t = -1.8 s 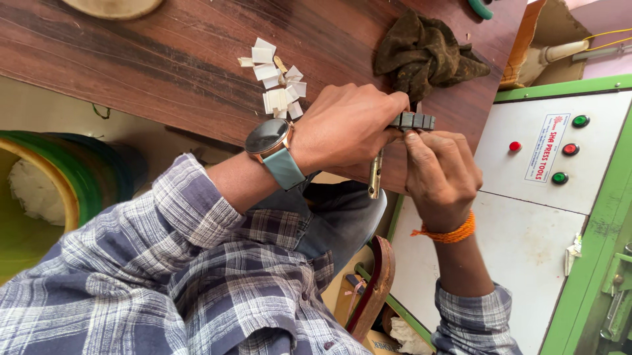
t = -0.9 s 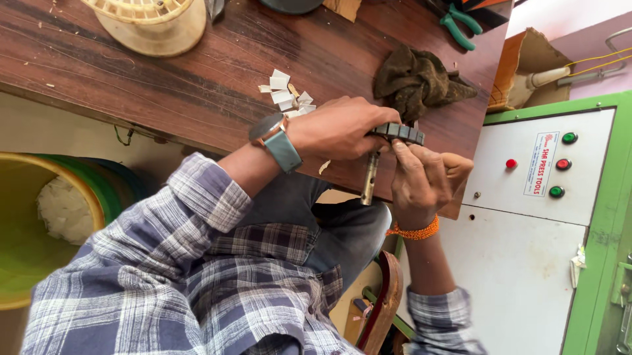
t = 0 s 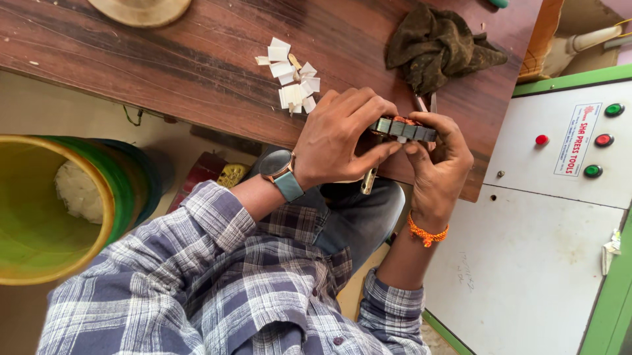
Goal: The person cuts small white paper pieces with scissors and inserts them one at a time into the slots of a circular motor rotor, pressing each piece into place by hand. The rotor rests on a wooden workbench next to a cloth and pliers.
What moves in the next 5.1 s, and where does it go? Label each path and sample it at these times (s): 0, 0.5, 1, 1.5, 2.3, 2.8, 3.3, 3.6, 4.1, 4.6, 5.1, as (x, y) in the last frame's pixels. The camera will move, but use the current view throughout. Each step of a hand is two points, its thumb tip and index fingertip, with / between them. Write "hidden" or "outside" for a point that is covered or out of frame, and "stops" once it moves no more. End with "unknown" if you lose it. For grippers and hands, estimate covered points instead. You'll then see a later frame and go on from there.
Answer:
circular motor rotor with copper windings: (401, 129) (399, 139) (391, 141) (382, 138) (411, 101) (392, 82) stops
steel scissors: (427, 105) (427, 105) (427, 105) (427, 105) (427, 105) (427, 105) (427, 105) (427, 105) (427, 105) (440, 154) (480, 213)
small white paper piece: (280, 44) (280, 44) (280, 44) (280, 44) (280, 44) (280, 44) (280, 44) (283, 42) (279, 11) (306, 27) (387, 180)
left hand: (396, 146)/(391, 112) (393, 152)/(387, 122) (378, 167)/(384, 130) (366, 168)/(381, 134) (402, 112)/(415, 85) (332, 54)/(320, 30) (284, 55)/(280, 40) (295, 46)/(281, 33) (276, 16)/(279, 4) (323, 35)/(319, 10) (382, 176)/(387, 168)
right hand: (404, 142)/(419, 115) (402, 149)/(418, 124) (400, 159)/(427, 125) (394, 165)/(434, 137) (427, 106)/(444, 89) (490, 140)/(482, 134) (509, 137)/(497, 129) (508, 139)/(496, 133) (448, 171)/(458, 162) (452, 193)/(472, 175) (435, 212)/(452, 187)

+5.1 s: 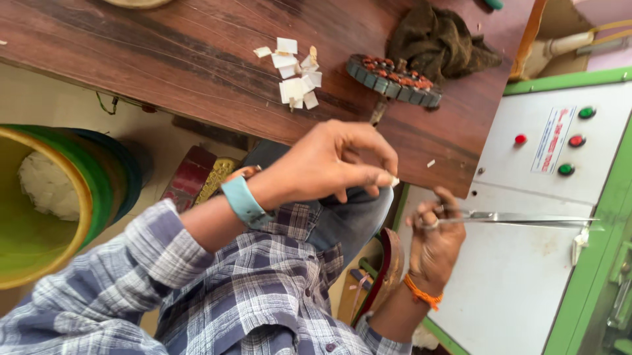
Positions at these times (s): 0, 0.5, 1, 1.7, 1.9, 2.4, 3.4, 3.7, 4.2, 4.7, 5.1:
steel scissors: (489, 217) (462, 194) (456, 200) (397, 176) (381, 197) (387, 200) (389, 196) (388, 193) (397, 190) (483, 210) (474, 219)
small white paper piece: (393, 181) (390, 183) (391, 188) (405, 162) (396, 159) (396, 168) (400, 171) (399, 169) (403, 168) (401, 201) (400, 208)
left hand: (384, 177)/(388, 169) (384, 187)/(384, 180) (391, 194)/(392, 182) (405, 152)/(405, 141) (398, 148)/(394, 143) (399, 156)/(394, 152) (402, 155)/(399, 151) (401, 153)/(397, 150) (400, 149)/(400, 149) (394, 202)/(396, 192) (399, 202)/(411, 200)
right hand: (426, 210)/(442, 185) (391, 190)/(404, 179) (388, 192)/(402, 178) (367, 219)/(364, 175) (364, 260)/(347, 213) (369, 264)/(343, 209) (369, 270)/(339, 208) (365, 262)/(343, 209) (366, 251)/(356, 221) (410, 202)/(430, 176) (402, 211)/(416, 192)

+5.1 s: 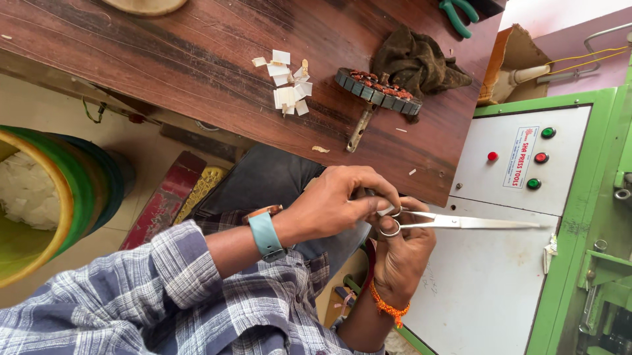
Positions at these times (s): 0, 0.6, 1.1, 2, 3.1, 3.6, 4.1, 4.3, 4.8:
steel scissors: (452, 222) (435, 225) (465, 232) (380, 218) (380, 225) (416, 223) (374, 220) stops
small white paper piece: (385, 209) (376, 208) (380, 201) (389, 187) (394, 190) (378, 158) (388, 188) (385, 193) (384, 198)
left hand: (384, 204)/(395, 202) (379, 216)/(389, 207) (392, 211)/(405, 203) (392, 175)/(389, 173) (396, 175)/(394, 172) (379, 155)/(392, 138) (386, 180)/(386, 177) (383, 184)/(385, 180) (383, 191)/(380, 188)
right hand: (386, 215)/(399, 198) (377, 214)/(395, 200) (400, 212)/(421, 206) (359, 284)/(333, 237) (353, 282)/(340, 255) (368, 271)/(353, 220) (336, 280)/(329, 238) (339, 278)/(332, 237) (346, 291)/(332, 240)

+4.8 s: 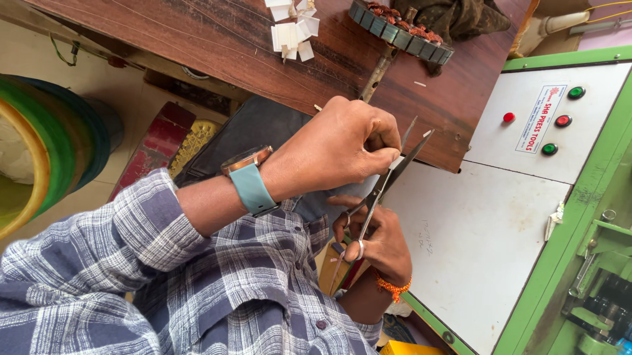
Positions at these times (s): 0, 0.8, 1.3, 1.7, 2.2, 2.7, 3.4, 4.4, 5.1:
steel scissors: (380, 189) (379, 193) (394, 184) (453, 151) (451, 123) stops
small white paper piece: (396, 162) (394, 162) (398, 153) (381, 152) (399, 158) hidden hidden hidden hidden
left hand: (395, 154)/(392, 150) (391, 152)/(389, 150) (395, 141)/(395, 143) (376, 142)/(376, 147) (393, 154)/(392, 156) (423, 178)/(423, 169) (392, 161)/(402, 149) (425, 168)/(430, 156) (445, 183)/(442, 168)
right hand: (346, 258)/(333, 204) (360, 264)/(329, 204) (359, 241)/(346, 206) (434, 166)/(448, 160) (404, 162)/(413, 149) (420, 175)/(433, 176) (406, 157)/(409, 157) (438, 151)/(444, 152) (443, 164)/(450, 164)

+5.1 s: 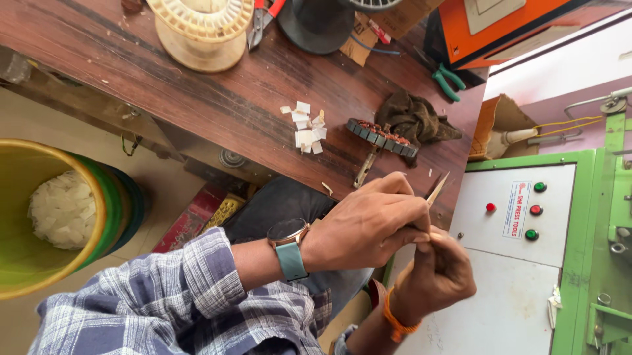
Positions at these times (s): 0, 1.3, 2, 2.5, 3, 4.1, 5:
small white paper piece: hidden hidden (360, 269) hidden hidden (381, 231) hidden
left hand: (422, 243)/(418, 231) (399, 260)/(403, 238) (387, 145)/(379, 162) (365, 147)/(376, 182) (333, 183)/(351, 220) (387, 256)/(401, 238) (369, 242)/(369, 231)
right hand: (425, 235)/(431, 236) (408, 247)/(407, 229) (355, 269)/(353, 262) unknown

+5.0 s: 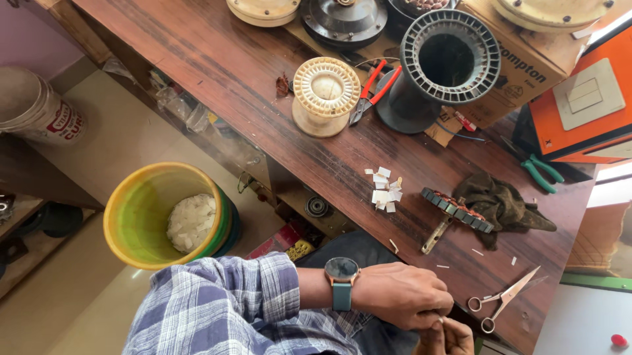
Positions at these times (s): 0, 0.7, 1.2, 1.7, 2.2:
circular motor rotor with copper windings: (457, 211) (457, 211) (457, 211) (457, 211) (470, 215)
left hand: (434, 323)/(437, 311) (402, 350)/(414, 354) (441, 297)/(439, 286) (439, 244)/(462, 208) (451, 237)/(477, 215)
right hand: (437, 316)/(443, 315) (436, 340)/(436, 336) (430, 348)/(429, 346) (423, 351)/(423, 354) (430, 343)/(428, 344)

